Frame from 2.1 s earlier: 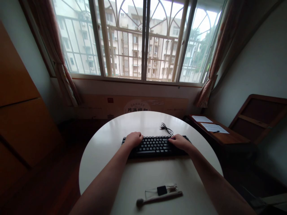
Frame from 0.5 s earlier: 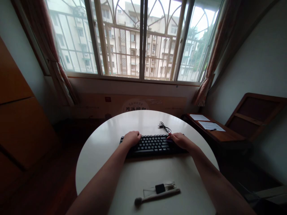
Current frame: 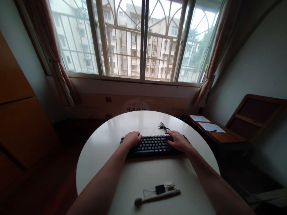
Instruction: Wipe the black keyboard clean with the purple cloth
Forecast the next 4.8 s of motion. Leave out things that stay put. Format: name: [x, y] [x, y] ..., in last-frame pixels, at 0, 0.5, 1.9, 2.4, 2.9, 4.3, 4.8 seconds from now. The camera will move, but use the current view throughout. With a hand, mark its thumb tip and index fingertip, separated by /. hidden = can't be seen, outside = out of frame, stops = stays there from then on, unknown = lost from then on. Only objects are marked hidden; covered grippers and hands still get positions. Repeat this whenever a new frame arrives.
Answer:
right hand: [169, 141]/[166, 134] [169, 141]/[164, 132] [173, 143]/[166, 135] [169, 142]/[165, 133] [168, 140]/[165, 132] [173, 139]/[171, 138] [173, 142]/[169, 141]

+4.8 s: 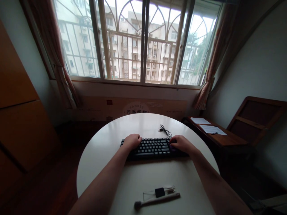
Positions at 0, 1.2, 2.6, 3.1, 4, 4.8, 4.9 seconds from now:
purple cloth: [174, 146] [176, 146] [179, 147] [178, 145] stops
right hand: [173, 145]/[169, 143] [174, 144]/[172, 144] [177, 144]/[174, 143] [177, 143]/[174, 141] [177, 145]/[172, 137] stops

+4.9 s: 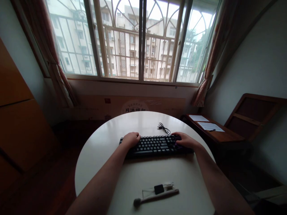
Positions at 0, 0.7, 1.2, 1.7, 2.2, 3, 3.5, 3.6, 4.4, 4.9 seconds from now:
right hand: [178, 142]/[171, 135] [178, 142]/[171, 135] [177, 137]/[175, 137] [175, 140]/[171, 137] [177, 140]/[172, 135] [169, 143]/[168, 131] unknown

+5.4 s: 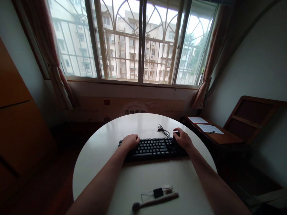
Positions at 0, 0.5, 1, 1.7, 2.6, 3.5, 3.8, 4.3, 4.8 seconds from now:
purple cloth: [176, 140] [172, 138] [167, 141] [176, 137] [175, 140] [171, 140] [170, 139] [170, 140] [174, 139]
right hand: [175, 134]/[174, 131] [173, 139]/[171, 138] [167, 141]/[164, 140] [176, 137]/[178, 139] [174, 142]/[175, 141] [170, 140]/[171, 139] [167, 139]/[170, 140] [168, 140]/[170, 140] [173, 138]/[175, 139]

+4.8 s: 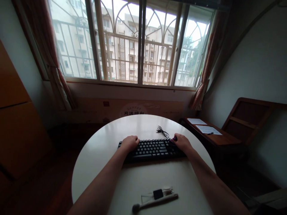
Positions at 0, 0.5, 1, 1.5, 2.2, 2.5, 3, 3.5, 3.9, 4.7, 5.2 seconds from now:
right hand: [173, 139]/[175, 140] [167, 144]/[169, 144] [167, 145]/[166, 144] [168, 142]/[168, 141] [171, 140]/[171, 139] [168, 142]/[168, 140] [172, 139]/[173, 138] [168, 140]/[169, 139] [170, 140]/[170, 139] [172, 138]/[172, 138] [173, 136]/[173, 136]

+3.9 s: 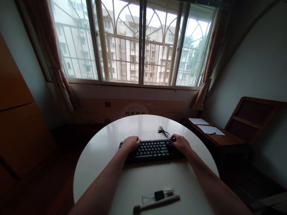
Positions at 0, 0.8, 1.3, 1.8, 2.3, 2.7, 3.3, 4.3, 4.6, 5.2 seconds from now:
right hand: [171, 140]/[171, 140] [173, 138]/[173, 138] [174, 136]/[174, 136] [175, 134]/[176, 134] [174, 135]/[175, 135] stops

